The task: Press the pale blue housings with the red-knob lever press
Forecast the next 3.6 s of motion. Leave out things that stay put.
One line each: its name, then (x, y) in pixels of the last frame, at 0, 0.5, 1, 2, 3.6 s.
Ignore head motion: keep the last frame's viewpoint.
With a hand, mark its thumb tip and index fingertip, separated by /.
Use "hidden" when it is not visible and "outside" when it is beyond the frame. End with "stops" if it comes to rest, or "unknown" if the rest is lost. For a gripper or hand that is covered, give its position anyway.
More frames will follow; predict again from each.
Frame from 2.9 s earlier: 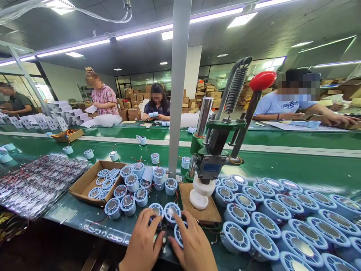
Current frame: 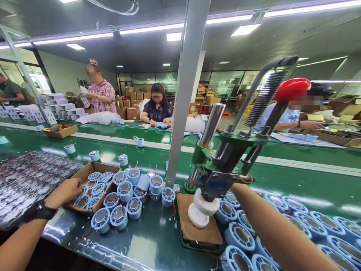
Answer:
red-knob press lever: (292, 90) (292, 90) (292, 90) (292, 90) outside
pale blue housing: hidden (259, 170) (188, 270) (181, 270) (202, 219)
pale blue slotted ring: hidden (158, 249) (158, 245) (179, 262) (203, 212)
left hand: (77, 178)/(75, 187) (154, 241)/(162, 237) (154, 260)/(160, 225) outside/(179, 236) (205, 235)/(198, 201)

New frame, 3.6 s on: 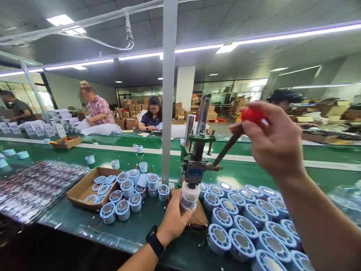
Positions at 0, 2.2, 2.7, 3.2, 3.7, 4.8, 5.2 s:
red-knob press lever: (254, 117) (228, 106) stops
pale blue housing: hidden hidden (214, 233) (180, 237) (172, 234) (174, 241) (176, 242)
pale blue slotted ring: hidden hidden (161, 232) (156, 228) hidden (149, 229) (156, 227)

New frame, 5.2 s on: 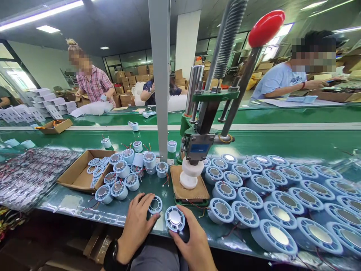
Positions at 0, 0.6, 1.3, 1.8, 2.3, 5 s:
red-knob press lever: (266, 29) (266, 29) (263, 26) (239, 36) outside hidden
pale blue housing: (175, 220) (173, 217) (173, 190) (189, 177) (189, 179) hidden
pale blue slotted ring: (155, 205) (172, 213) (174, 186) (189, 173) (189, 176) hidden
left hand: (152, 210)/(153, 193) (168, 223)/(168, 193) (177, 197)/(175, 178) (195, 179)/(190, 164) (193, 181)/(186, 163) (157, 205)/(155, 200)
right hand: (177, 226)/(176, 207) (176, 222)/(180, 199) (245, 68)/(247, 40) (268, 1)/(239, 23) (339, 156)/(326, 146) unknown

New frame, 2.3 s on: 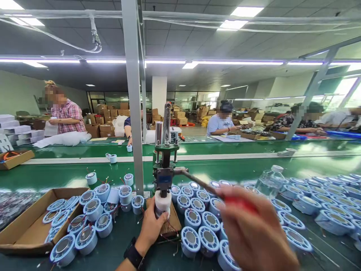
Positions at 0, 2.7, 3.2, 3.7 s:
red-knob press lever: (240, 203) hidden (188, 115) (188, 115)
pale blue slotted ring: hidden (129, 244) (127, 250) (125, 258)
left hand: (166, 212)/(160, 194) (132, 253)/(129, 246) unknown

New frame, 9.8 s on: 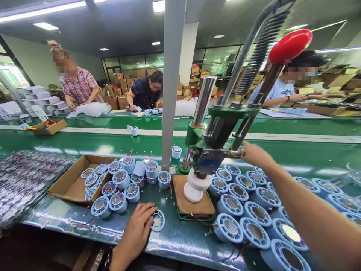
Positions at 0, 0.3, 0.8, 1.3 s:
pale blue housing: hidden (250, 227) (177, 228) (175, 231)
pale blue slotted ring: (157, 221) (156, 219) (165, 228) (174, 225)
left hand: (151, 216)/(159, 209) (152, 232)/(163, 208) (163, 236)/(160, 205) (173, 239)/(172, 206)
right hand: (234, 142)/(239, 144) (258, 232)/(235, 211) (180, 241)/(176, 215) (176, 233)/(183, 212)

